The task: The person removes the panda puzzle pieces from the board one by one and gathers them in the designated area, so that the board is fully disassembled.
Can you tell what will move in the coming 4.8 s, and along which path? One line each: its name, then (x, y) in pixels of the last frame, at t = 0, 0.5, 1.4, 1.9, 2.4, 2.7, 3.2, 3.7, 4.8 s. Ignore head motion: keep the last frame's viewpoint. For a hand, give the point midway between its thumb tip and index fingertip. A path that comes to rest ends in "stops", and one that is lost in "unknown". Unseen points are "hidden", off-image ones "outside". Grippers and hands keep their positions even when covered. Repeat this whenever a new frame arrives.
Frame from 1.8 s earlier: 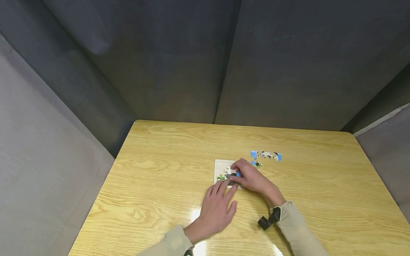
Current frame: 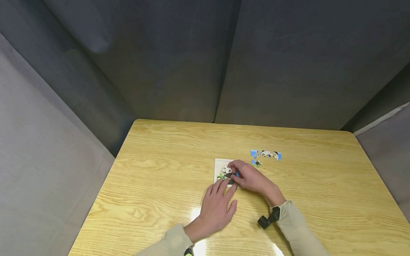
black and white panda center puzzle piece: (227, 172) (227, 172) (231, 173) (234, 171) (241, 171) (248, 168) (262, 166) (268, 165) (267, 164)
right hand: (235, 170) (235, 170) (239, 172) (241, 171) (249, 171) (256, 170) (269, 166) (275, 166) (274, 164)

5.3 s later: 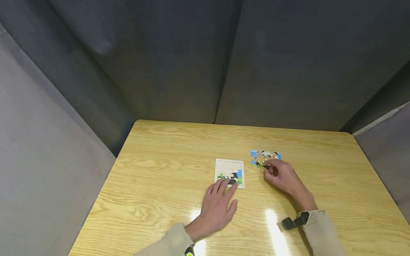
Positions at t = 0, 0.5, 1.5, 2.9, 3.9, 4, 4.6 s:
blue edge puzzle piece with black and white patch: (237, 174) (237, 174) (237, 174) (241, 174) (269, 168) (270, 168) (278, 167)
right hand: (269, 167) (251, 173) (245, 173) (248, 173) (275, 168) (277, 167) (284, 166)

